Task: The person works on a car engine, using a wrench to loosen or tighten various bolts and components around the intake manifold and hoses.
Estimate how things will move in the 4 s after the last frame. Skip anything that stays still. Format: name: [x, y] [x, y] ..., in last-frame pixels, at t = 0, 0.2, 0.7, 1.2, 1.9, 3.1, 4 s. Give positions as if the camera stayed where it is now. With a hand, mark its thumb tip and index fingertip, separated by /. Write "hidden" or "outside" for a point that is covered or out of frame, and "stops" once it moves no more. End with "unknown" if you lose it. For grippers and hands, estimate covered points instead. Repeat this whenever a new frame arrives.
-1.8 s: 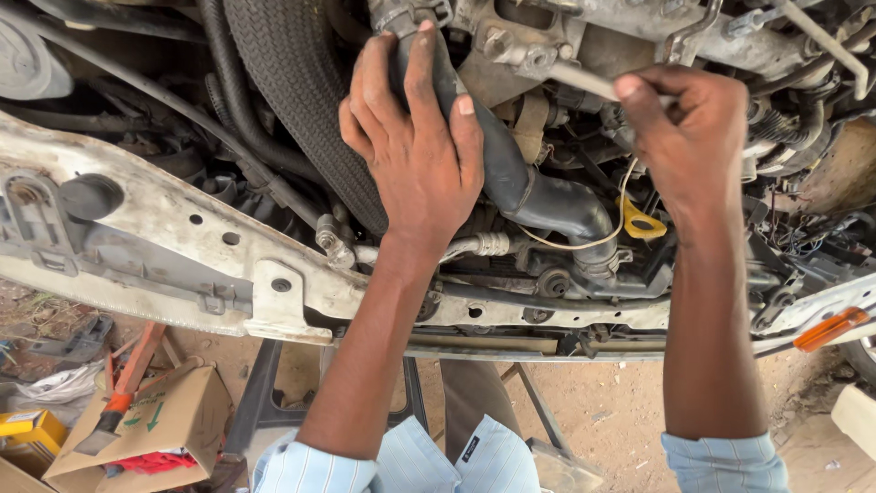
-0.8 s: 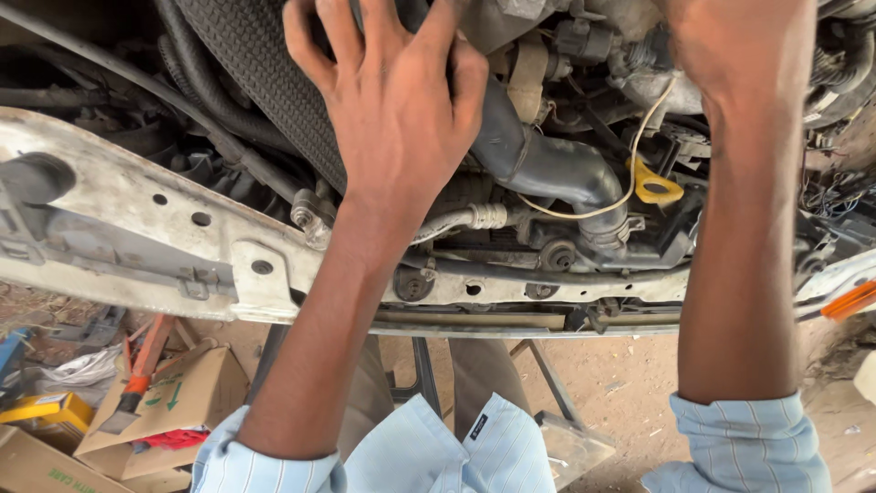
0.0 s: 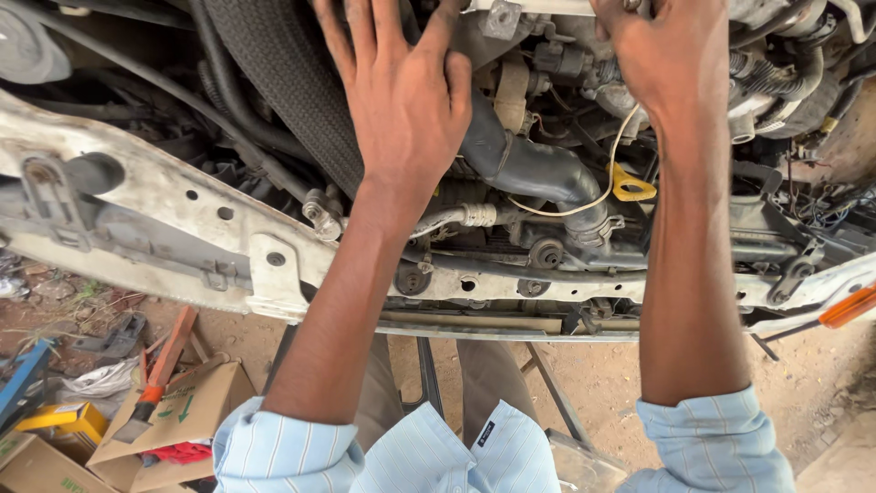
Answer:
silver combination wrench: [568, 5] [559, 2] outside outside [574, 1] outside [494, 214]
left hand: [448, 46]/outside [442, 42]/outside [430, 43]/outside [435, 44]/outside [438, 23]/outside [438, 20]/outside [474, 232]/[473, 232]
right hand: outside/[623, 30] outside outside outside outside outside [450, 278]/[469, 271]

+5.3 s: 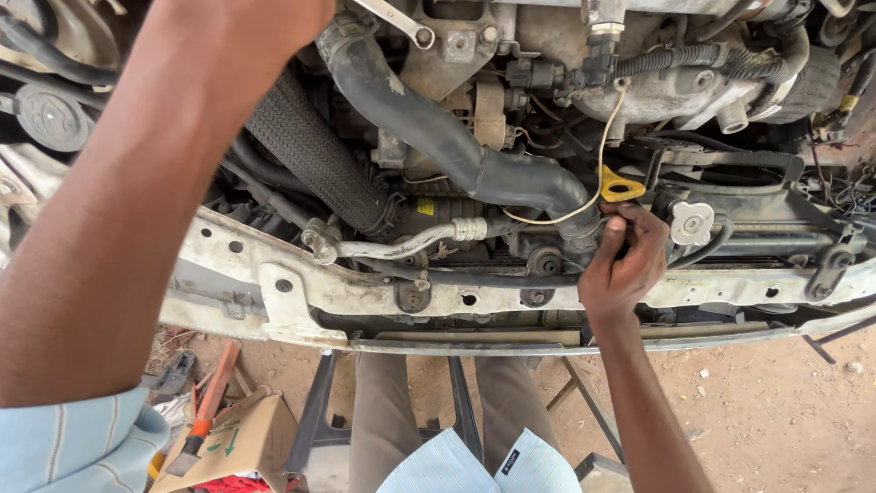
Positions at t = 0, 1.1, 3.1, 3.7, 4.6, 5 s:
silver combination wrench: [381, 10] hidden hidden [374, 51] hidden hidden
left hand: [328, 40]/[310, 56] [436, 174]/[421, 186] [295, 91]/[289, 77] [366, 51]/[324, 87] unknown
right hand: [618, 216]/[627, 211] [620, 208]/[624, 208] [617, 212]/[615, 209] [619, 209]/[614, 207] [610, 210]/[609, 208] [609, 207]/[605, 206]

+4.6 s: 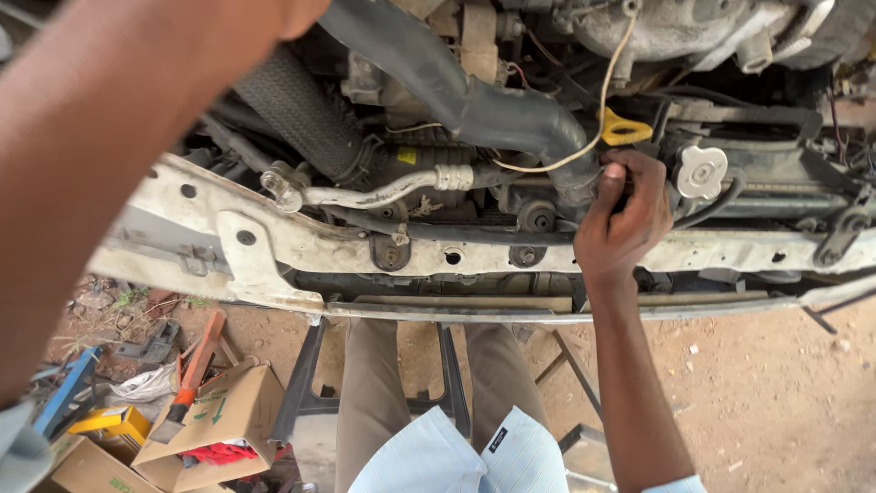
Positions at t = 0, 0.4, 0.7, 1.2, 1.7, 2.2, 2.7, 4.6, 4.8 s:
silver combination wrench: hidden hidden hidden [376, 6] [415, 84] [379, 29] outside hidden hidden
right hand: [620, 160]/[618, 158] [618, 156]/[613, 156] [610, 168]/[607, 167] [628, 171]/[628, 162] [418, 140]/[391, 169] [366, 89]/[342, 110] [550, 243]/[514, 225] [851, 260]/[865, 267] [836, 258]/[850, 261]

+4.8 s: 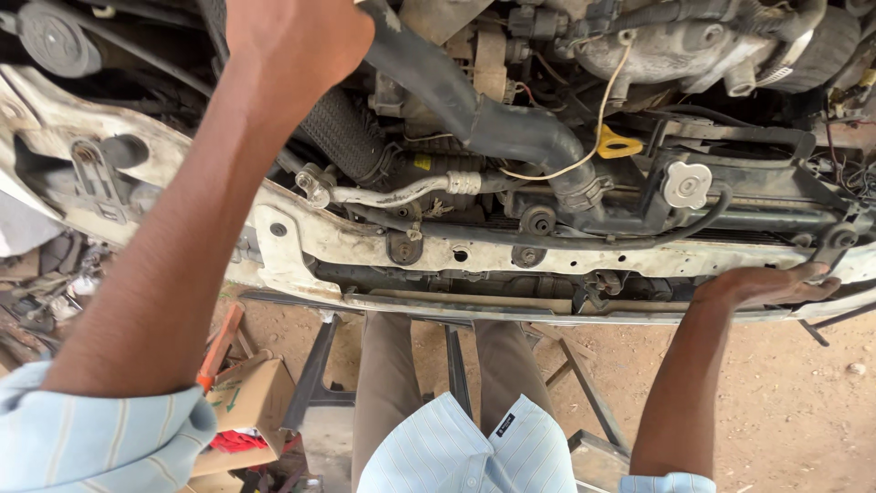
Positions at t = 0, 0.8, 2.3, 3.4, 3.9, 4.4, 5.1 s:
silver combination wrench: hidden outside [450, 52] outside outside outside outside
right hand: [829, 278]/[845, 282] [808, 258]/[823, 270] [813, 258]/[829, 266] [818, 271]/[842, 275] [815, 263]/[854, 280] [819, 262]/[844, 283] [813, 258]/[847, 272]

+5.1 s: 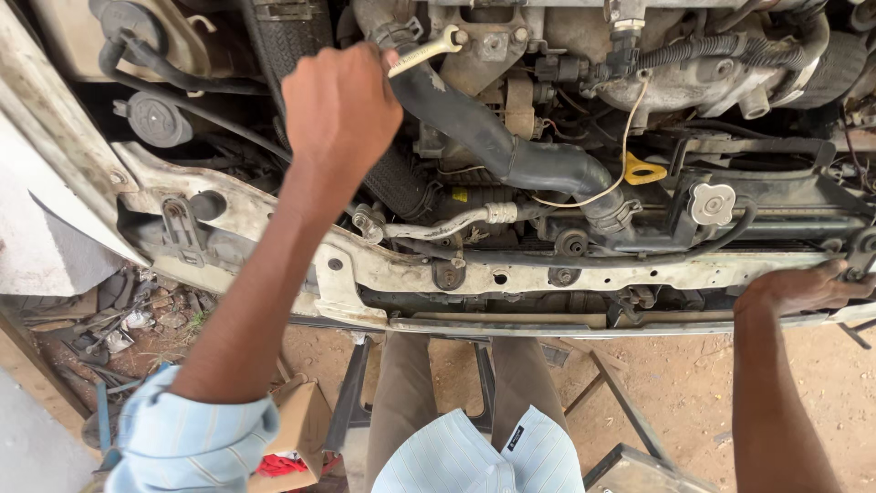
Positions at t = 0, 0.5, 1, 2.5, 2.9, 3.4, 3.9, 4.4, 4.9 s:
silver combination wrench: [402, 64] [405, 72] [408, 45] [454, 62] [448, 88] [446, 93] [424, 78] [432, 74] [481, 86]
left hand: [390, 58]/[371, 88] [385, 76]/[366, 110] [398, 40]/[361, 66] [453, 80]/[432, 112] [447, 106]/[439, 139] [447, 112]/[442, 136] [416, 80]/[391, 107] [424, 101]/[419, 128] [487, 106]/[523, 107]
right hand: [860, 268]/outside [857, 268]/outside [847, 275]/[875, 283] [846, 274]/[869, 275] [838, 271]/[865, 275] [842, 265]/[867, 276] [843, 281]/[863, 278] [830, 263]/[838, 266] [846, 284]/[866, 272]

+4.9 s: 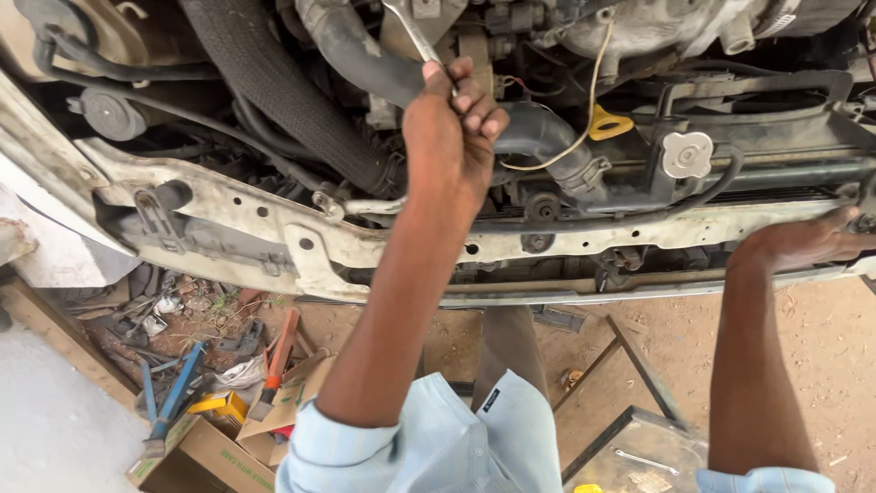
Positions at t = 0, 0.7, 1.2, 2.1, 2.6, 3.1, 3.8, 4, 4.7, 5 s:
silver combination wrench: [424, 49] [367, 42] [367, 54] [550, 92] [341, 52] [342, 37] [392, 52] [393, 82] [335, 55] [344, 62]
left hand: [435, 72]/[470, 68] [349, 46]/[344, 80] [357, 72]/[347, 98] [561, 146]/[592, 165] [325, 64]/[318, 106] [332, 53]/[313, 88] [397, 68]/[423, 100] [391, 90]/[428, 109] [324, 80]/[320, 125] [330, 71]/[318, 114]
right hand: [873, 237]/outside outside [871, 233]/outside [861, 218]/outside [867, 214]/outside [854, 215]/outside [842, 214]/[860, 216] [822, 194]/[856, 216] [869, 225]/outside [857, 230]/outside

